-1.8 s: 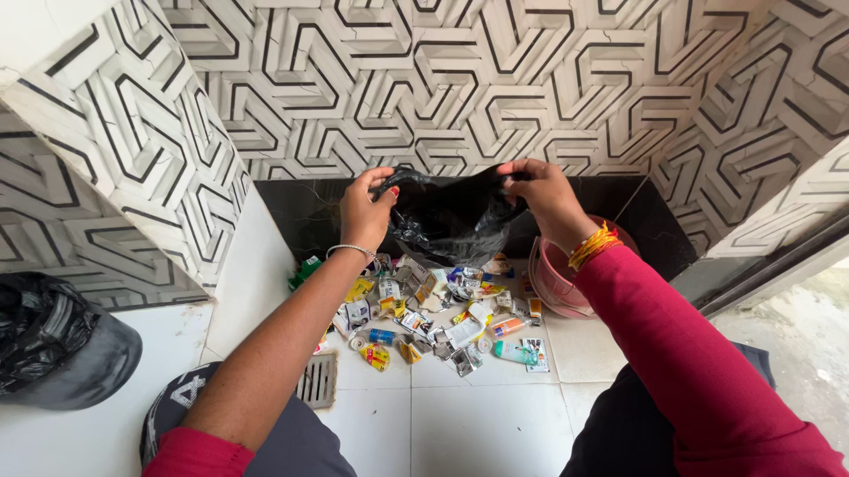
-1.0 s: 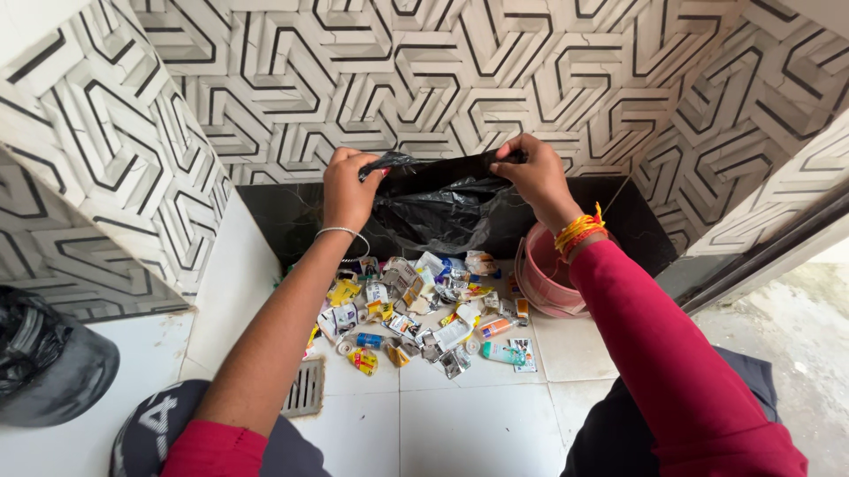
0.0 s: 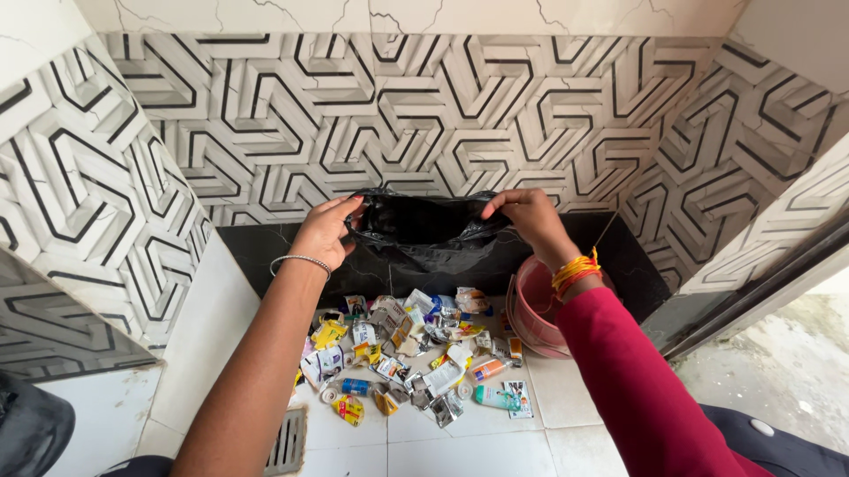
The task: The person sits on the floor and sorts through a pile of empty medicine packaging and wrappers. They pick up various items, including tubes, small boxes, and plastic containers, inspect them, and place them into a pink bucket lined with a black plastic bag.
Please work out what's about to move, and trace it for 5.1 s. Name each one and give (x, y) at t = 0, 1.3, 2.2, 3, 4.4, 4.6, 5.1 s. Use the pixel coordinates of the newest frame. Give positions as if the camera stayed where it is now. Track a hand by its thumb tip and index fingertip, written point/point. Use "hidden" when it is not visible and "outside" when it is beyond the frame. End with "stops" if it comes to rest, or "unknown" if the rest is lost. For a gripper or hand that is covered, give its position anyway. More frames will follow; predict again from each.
black plastic bag: (427, 232) (526, 235) (562, 277) (561, 284) (551, 291) (549, 292) (547, 284)
left hand: (357, 200)/(359, 202) (466, 203)/(471, 204) (527, 260)/(545, 248) (528, 288)/(525, 245) (544, 281)/(556, 275) (531, 299)/(537, 281) (526, 288)/(531, 271)
right hand: (501, 209)/(490, 216) (567, 208)/(566, 182) (609, 259)/(590, 247) (622, 285)/(601, 255) (570, 291)/(571, 295) (572, 290)/(574, 289) (534, 309)/(532, 306)

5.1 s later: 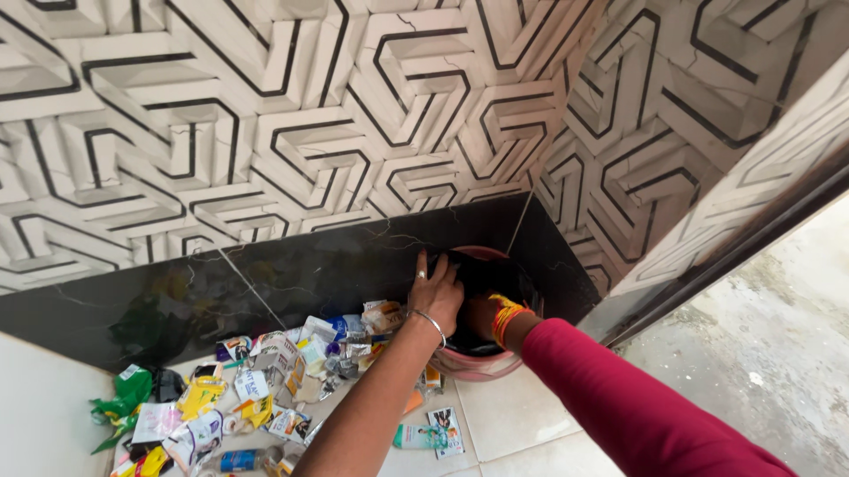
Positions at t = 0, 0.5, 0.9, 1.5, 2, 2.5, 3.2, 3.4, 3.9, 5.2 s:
black plastic bag: (480, 291) (484, 291) (468, 297) (475, 302) (482, 307) (477, 306) (481, 315) (457, 335) stops
left hand: (446, 313)/(451, 288) (445, 316)/(447, 299) (460, 328)/(456, 313) (467, 327)/(467, 300) (455, 341)/(463, 296) (443, 333)/(440, 303) (464, 330)/(451, 293) (453, 310)/(446, 292) (307, 324)/(301, 283) (195, 394)/(209, 362)
right hand: (466, 328)/(464, 322) (467, 327)/(467, 322) (475, 317)/(473, 313) (497, 319)/(495, 317) (482, 277)/(467, 255) (504, 350)/(494, 316) (491, 326)/(473, 273) (485, 313)/(466, 284) (414, 312)/(395, 290) (295, 365)/(267, 343)

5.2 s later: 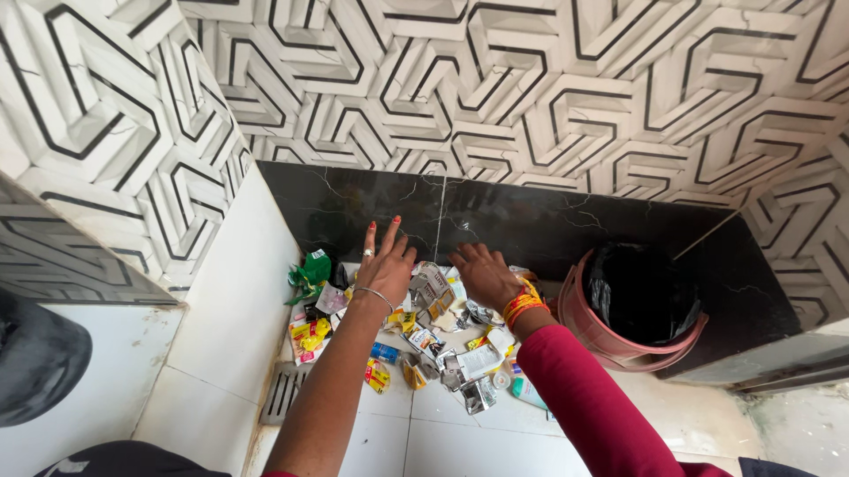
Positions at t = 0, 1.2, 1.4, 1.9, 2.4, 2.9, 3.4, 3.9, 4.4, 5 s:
white Dant Kanti toothpaste box: (430, 285) (435, 277) (434, 267) (459, 215) (467, 184) (447, 232) (466, 232) (476, 229) (461, 228) (472, 221)
left hand: (397, 272)/(410, 252) (419, 278)/(417, 248) (428, 264)/(400, 233) (429, 210)/(427, 189) (425, 165)/(425, 155) (441, 170)/(444, 152) (459, 185)/(462, 161) (454, 173)/(465, 141) (450, 166)/(452, 142) (465, 169)/(476, 139)
right hand: (471, 280)/(452, 255) (459, 278)/(452, 277) (469, 267)/(451, 262) (493, 214)/(499, 208) (521, 215)/(529, 196) (467, 219)/(476, 140) (484, 177)/(479, 153) (497, 168)/(488, 134) (494, 154)/(474, 151) (503, 158)/(504, 134)

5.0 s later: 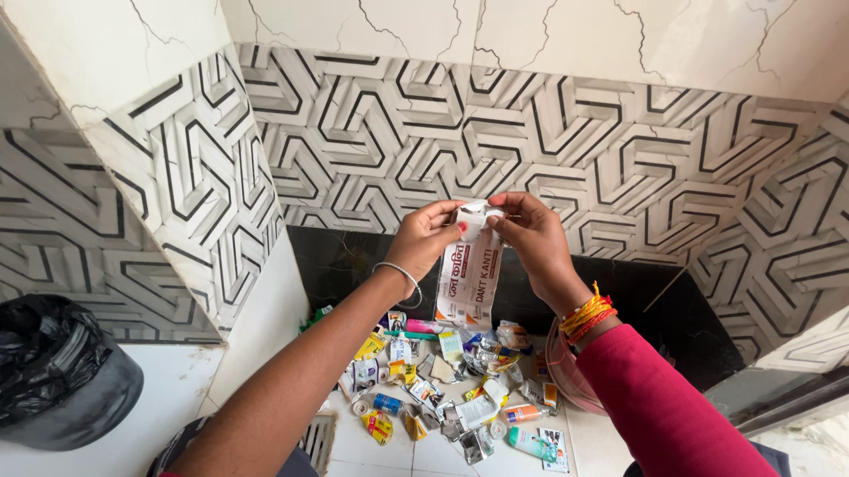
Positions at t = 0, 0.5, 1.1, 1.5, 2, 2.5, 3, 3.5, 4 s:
white Dant Kanti toothpaste box: (470, 266) (458, 275) (464, 275) (463, 274) (462, 239) (470, 216) (471, 221) (478, 220) (481, 225)
left hand: (465, 227)/(471, 207) (460, 224)/(462, 212) (465, 231)/(466, 208) (467, 232)/(464, 213) (448, 253)/(441, 236) (438, 231)/(430, 212) (436, 231)/(433, 210) (436, 225)/(434, 205) (458, 275)/(459, 188)
right hand: (490, 219)/(490, 204) (479, 229)/(472, 206) (479, 233)/(478, 204) (479, 231)/(474, 206) (507, 219)/(505, 199) (521, 213)/(525, 194) (519, 232)/(514, 201) (529, 228)/(518, 194) (524, 231)/(514, 213)

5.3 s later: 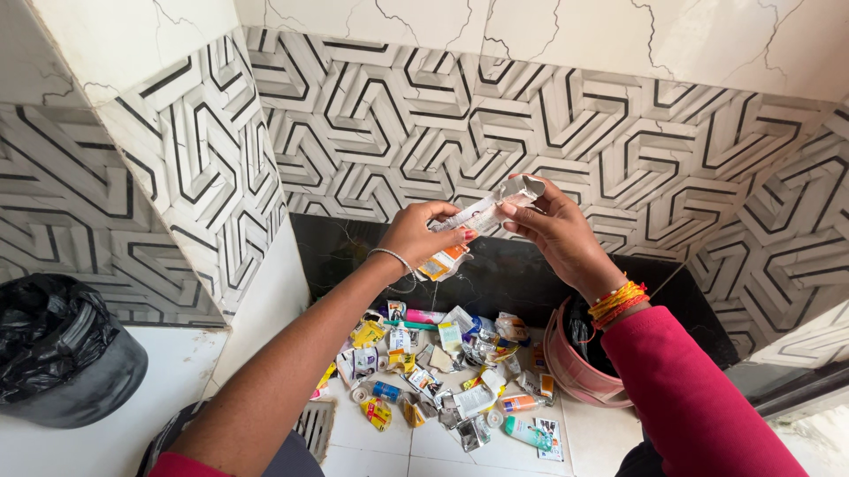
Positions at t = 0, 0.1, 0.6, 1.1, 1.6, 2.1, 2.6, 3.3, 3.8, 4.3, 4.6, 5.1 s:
white Dant Kanti toothpaste box: (475, 221) (477, 221) (483, 213) (485, 212) (487, 207) (493, 201) (493, 203) (484, 205) (482, 203) (486, 202) (492, 211) (479, 204)
left hand: (471, 237)/(463, 221) (469, 241)/(464, 218) (453, 232)/(452, 211) (453, 230)/(443, 220) (457, 206)/(461, 223) (432, 207)/(449, 200) (466, 231)/(460, 210) (475, 241)/(471, 201) (471, 230)/(469, 201) (475, 231)/(477, 199) (479, 240)/(483, 218) (465, 226)/(469, 213)
right hand: (512, 207)/(508, 183) (515, 204)/(512, 182) (528, 194)/(525, 186) (522, 197)/(519, 172) (496, 211)/(507, 167) (508, 205)/(518, 163) (510, 203)/(508, 176) (512, 218)/(501, 178) (512, 227)/(503, 173) (506, 215)/(504, 180) (499, 213)/(504, 192) (493, 226)/(503, 172)

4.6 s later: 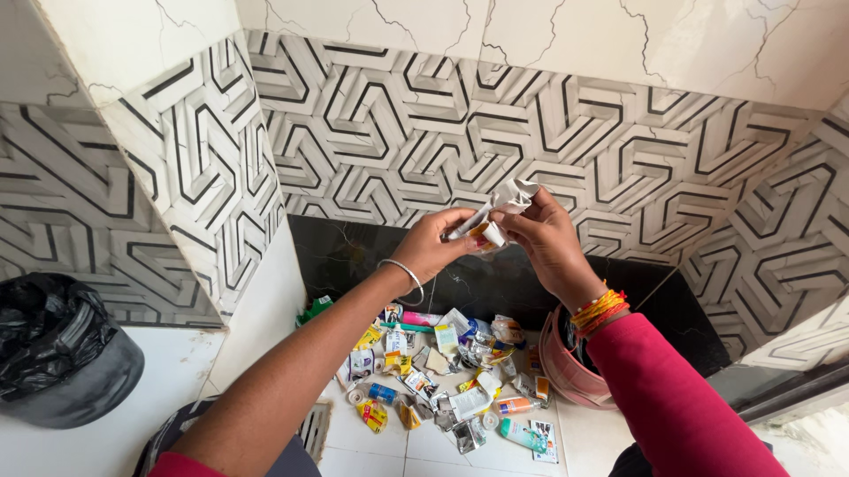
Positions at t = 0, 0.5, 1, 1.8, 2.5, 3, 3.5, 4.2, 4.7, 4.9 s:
white Dant Kanti toothpaste box: (494, 213) (481, 207) (479, 205) (488, 209) (488, 210) (499, 216) (543, 229) (594, 264) (614, 299) (613, 314)
left hand: (480, 243)/(485, 221) (466, 228)/(470, 215) (464, 229)/(465, 212) (469, 231)/(474, 207) (474, 225)/(472, 195) (493, 231)/(487, 198) (529, 234)/(529, 215) (585, 264)/(582, 251) (595, 307)/(608, 281) (584, 317)/(603, 292)
right hand: (501, 216)/(506, 195) (495, 228)/(506, 176) (483, 230)/(493, 177) (479, 241)/(498, 174) (479, 242)/(488, 187) (499, 233)/(495, 204) (552, 238)/(545, 213) (598, 266)/(591, 250) (613, 299)/(616, 279) (611, 315)/(611, 295)

